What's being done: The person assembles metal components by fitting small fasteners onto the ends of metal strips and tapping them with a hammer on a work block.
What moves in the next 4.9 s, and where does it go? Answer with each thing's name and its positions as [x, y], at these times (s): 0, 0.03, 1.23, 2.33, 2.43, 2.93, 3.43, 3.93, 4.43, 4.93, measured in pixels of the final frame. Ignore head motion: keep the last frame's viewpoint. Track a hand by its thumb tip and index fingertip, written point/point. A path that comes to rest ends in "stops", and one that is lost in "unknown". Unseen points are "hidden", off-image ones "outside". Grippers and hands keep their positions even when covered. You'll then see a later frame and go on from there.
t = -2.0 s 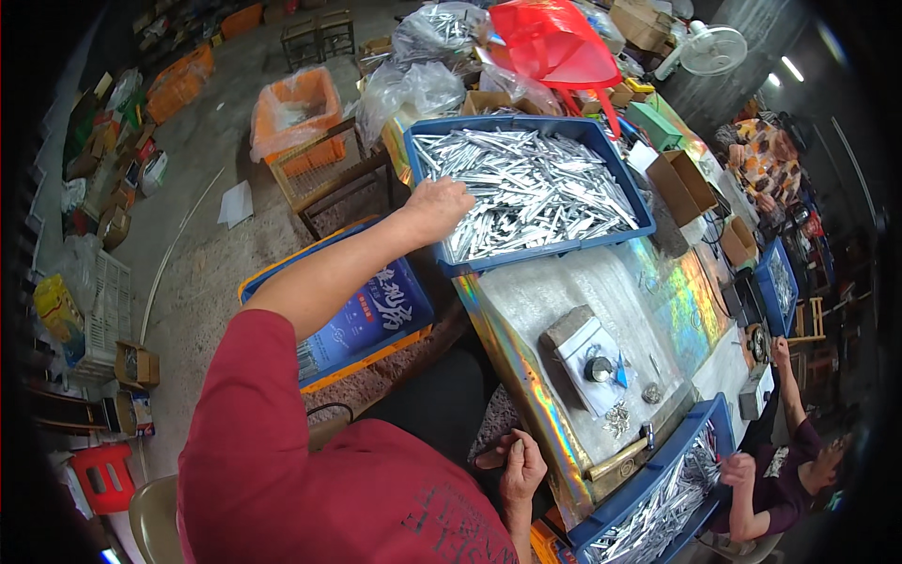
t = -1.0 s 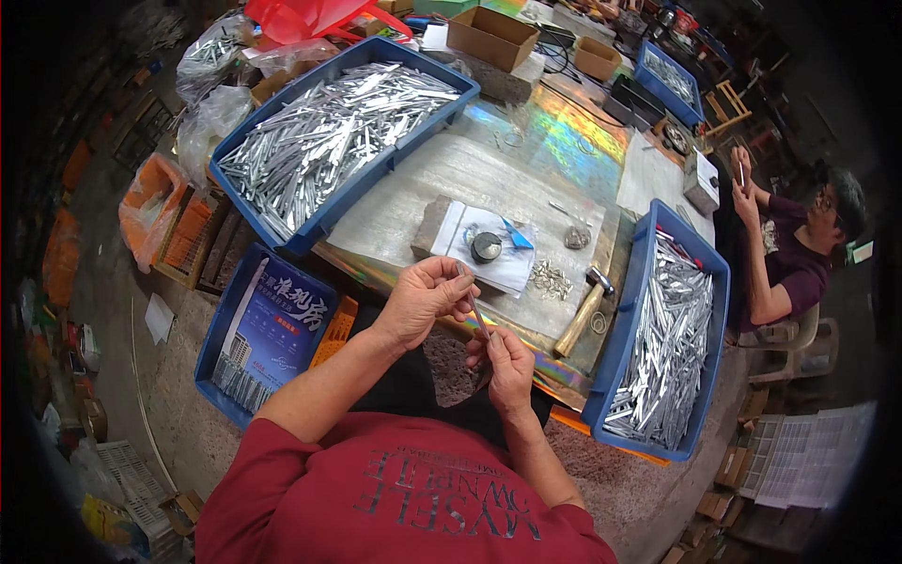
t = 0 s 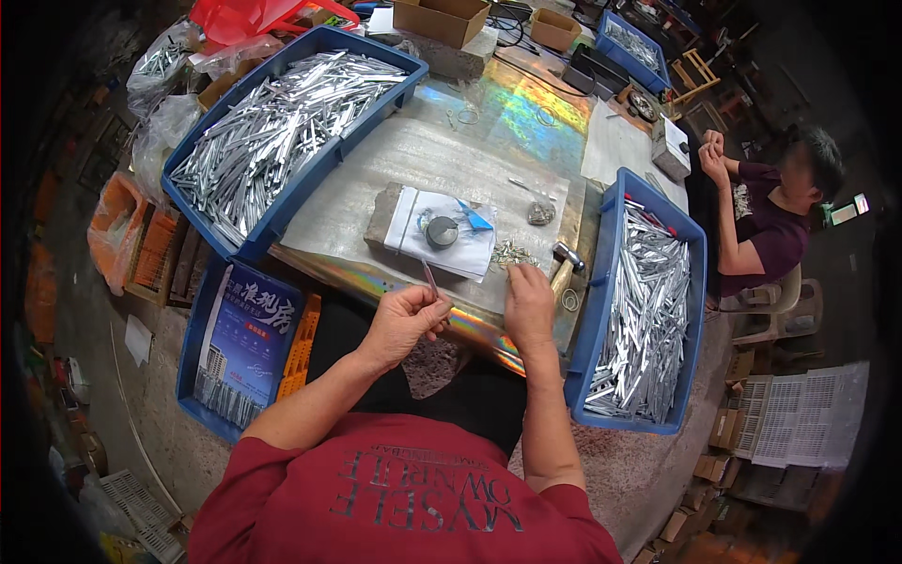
left hand: [444, 301]/[448, 307] [444, 302]/[448, 308] [438, 310]/[441, 317] [437, 308]/[438, 319] [438, 308]/[439, 319] [438, 307]/[440, 318] [447, 282]/[453, 286] [448, 282]/[456, 285] [447, 287]/[454, 291] [448, 289]/[454, 292]
right hand: [512, 284]/[512, 273] [510, 284]/[510, 271] [506, 295]/[510, 293] [512, 289]/[518, 292] [511, 291]/[517, 294] [511, 290]/[518, 291] [486, 306]/[483, 299] [473, 312]/[482, 290] stops

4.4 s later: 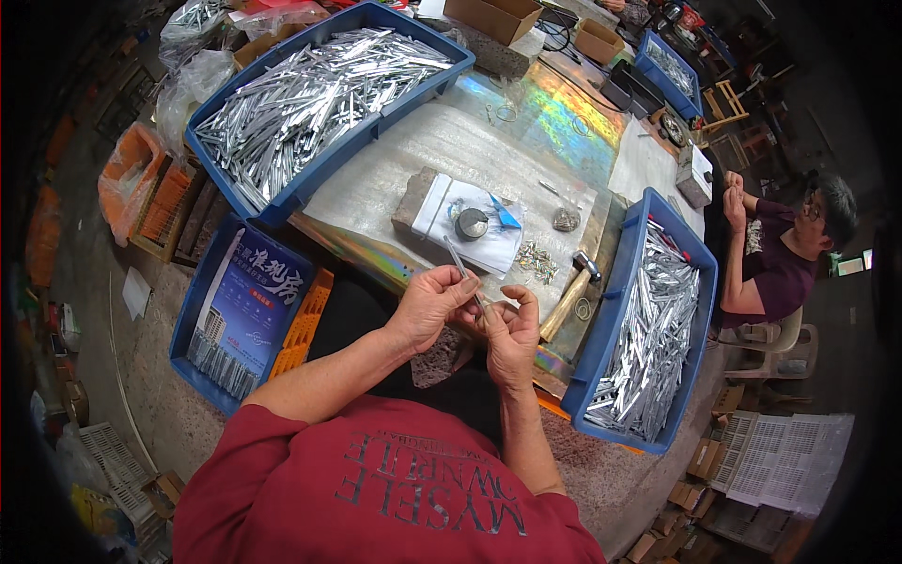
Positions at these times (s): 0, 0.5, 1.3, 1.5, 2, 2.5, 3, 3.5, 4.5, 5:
wooden-handled hammer: [569, 296] [569, 296] [569, 296] [569, 296] [569, 296] [569, 296] [569, 296] [569, 296] [568, 297] [547, 277]
silver metal strip: [464, 274] [463, 276] [460, 272] [441, 235] [466, 201] [472, 205] [490, 213] [490, 226] [488, 239] [490, 241]
left hand: [471, 280]/[477, 284] [472, 281]/[477, 285] [468, 276]/[472, 279] [454, 241]/[458, 248] [477, 211]/[475, 211] [478, 212]/[475, 210] [485, 224]/[483, 216] [482, 222]/[482, 213] [485, 224]/[486, 214] [488, 228]/[486, 219]
right hand: [489, 308]/[506, 286] [489, 305]/[504, 286] [489, 300]/[503, 282] [496, 302]/[507, 283] [508, 324]/[511, 309] [531, 327]/[533, 314] [507, 214]/[520, 185] [492, 238]/[495, 225] [554, 305]/[584, 289] [534, 316]/[561, 278]

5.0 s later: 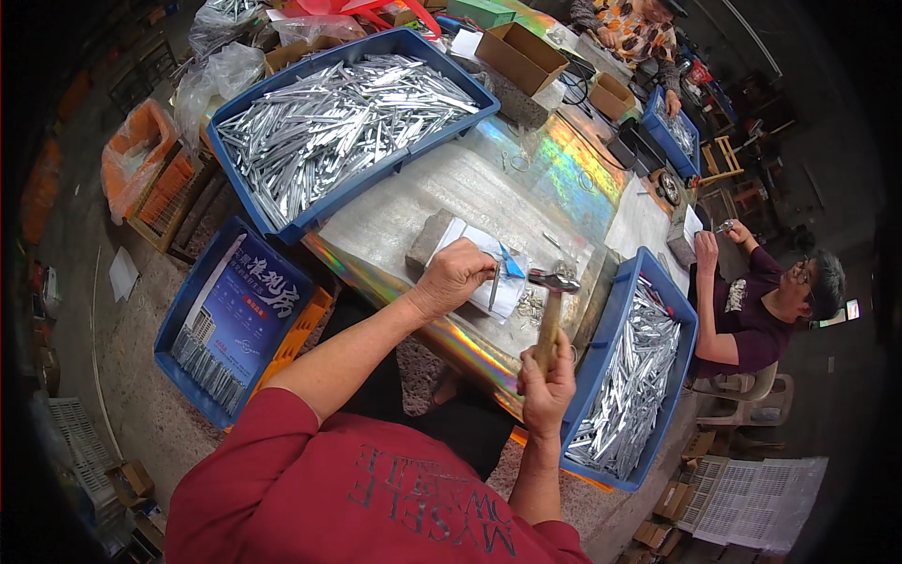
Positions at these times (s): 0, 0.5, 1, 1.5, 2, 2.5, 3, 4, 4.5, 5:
wooden-handled hammer: [548, 327] [576, 316] [538, 315] [566, 345] [557, 352] stops
silver metal strip: [495, 286] [498, 288] [494, 293] [490, 280] [460, 246] [466, 317] [484, 366] [383, 214] [390, 226] [390, 226]
left hand: [494, 274]/[494, 266] [496, 275]/[495, 268] [493, 270]/[491, 265] [490, 265]/[489, 259] [475, 254]/[473, 257] [472, 315]/[468, 316] [471, 363]/[470, 354] [376, 231]/[364, 230] [359, 228]/[348, 228] [303, 181]/[287, 176]
right hand: [528, 359]/[556, 326] [548, 344]/[578, 309] [532, 350]/[551, 313] [550, 365]/[573, 341] [556, 357]/[560, 344] [522, 367]/[545, 350] [483, 365]/[491, 357] [465, 280]/[490, 245] [478, 284]/[508, 253] [515, 322]/[531, 302]

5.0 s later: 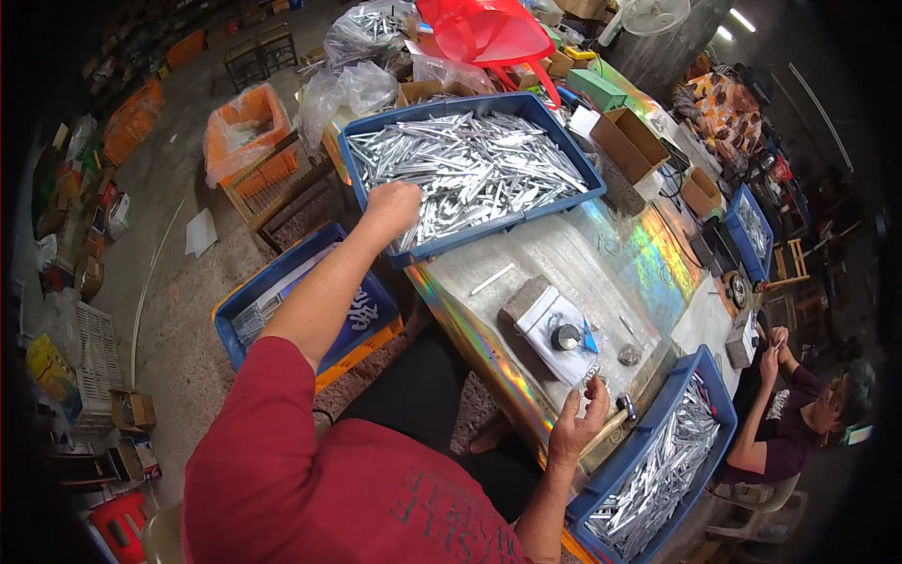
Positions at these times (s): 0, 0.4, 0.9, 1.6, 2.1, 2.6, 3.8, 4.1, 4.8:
silver metal strip: hidden hidden [512, 329] [526, 412] [517, 402] [517, 389] [528, 379] [527, 379] [548, 317]
left hand: [419, 215]/[404, 205] [415, 195]/[414, 193] [517, 329]/[511, 337] [526, 398]/[536, 391] [503, 408]/[508, 400] [509, 403]/[512, 399] [532, 386]/[530, 391] [534, 392]/[532, 395] [555, 333]/[556, 333]
right hand: [578, 392]/[597, 377] [570, 405]/[585, 390] [530, 409]/[534, 400] [528, 431]/[518, 434] [580, 406]/[580, 406] [573, 402]/[576, 402] [533, 415]/[544, 402] [533, 415]/[548, 404] [544, 412]/[555, 396]

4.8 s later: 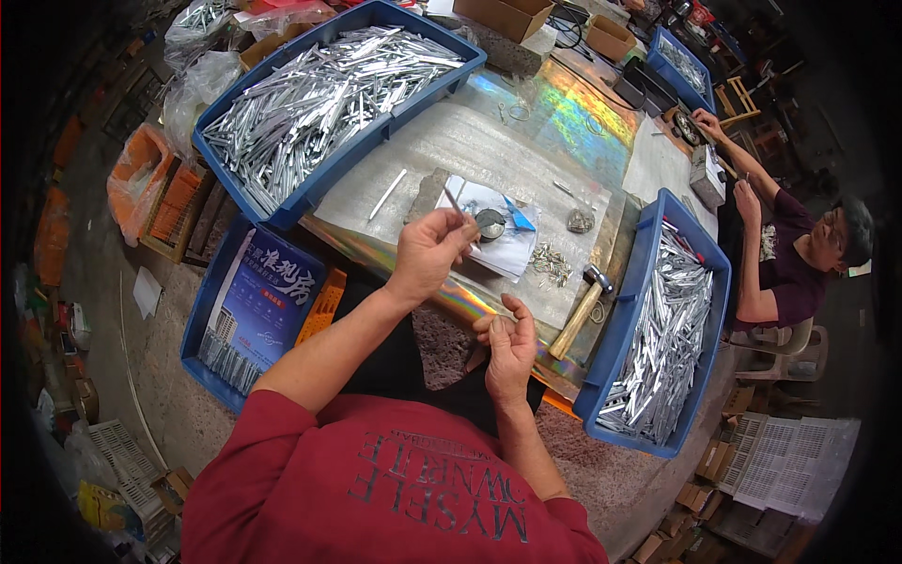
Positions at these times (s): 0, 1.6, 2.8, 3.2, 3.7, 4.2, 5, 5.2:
wooden-handled hammer: [579, 313] [579, 313] [565, 266] [566, 261] [590, 272] [587, 309] stops
silver metal strip: [458, 211] [503, 223] [506, 248] [509, 247] [502, 230] [495, 213] [507, 316] [500, 321]
left hand: [473, 226]/[476, 225] [502, 223]/[498, 216] [500, 230]/[497, 222] [501, 232]/[500, 224] unknown
right hand: [498, 318]/[506, 295] [501, 245]/[508, 229] [557, 307]/[580, 261] [564, 298]/[586, 249] [575, 308]/[602, 272] [586, 307]/[587, 297] [507, 325]/[519, 312] [509, 324]/[517, 323]

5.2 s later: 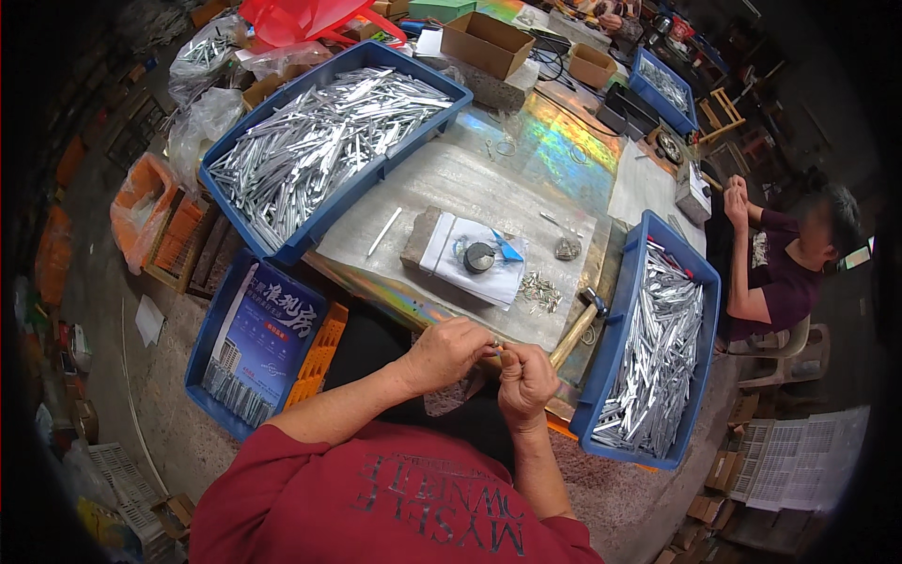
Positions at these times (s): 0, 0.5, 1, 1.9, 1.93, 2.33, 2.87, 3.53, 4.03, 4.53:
silver metal strip: [495, 347] [404, 230] [396, 228] [389, 233] stops
silver metal strip: hidden hidden hidden hidden hidden hidden [478, 360] [468, 359] [471, 357] [471, 320]
left hand: [490, 350]/[485, 345] [396, 253]/[391, 254] [381, 236]/[371, 236] [305, 196]/[303, 196] [303, 198]/[300, 201] [332, 246]/[332, 247] [457, 373]/[457, 371] [457, 374]/[465, 366] [460, 373]/[466, 366] [470, 344]/[476, 336]
right hand: [502, 349]/[510, 348] [514, 345]/[516, 325] [512, 348]/[508, 335] [509, 351]/[503, 341] [509, 351]/[502, 341] [499, 351]/[492, 343] [505, 343]/[496, 343] [546, 312]/[549, 315] [544, 315]/[546, 313] [533, 330]/[529, 325]

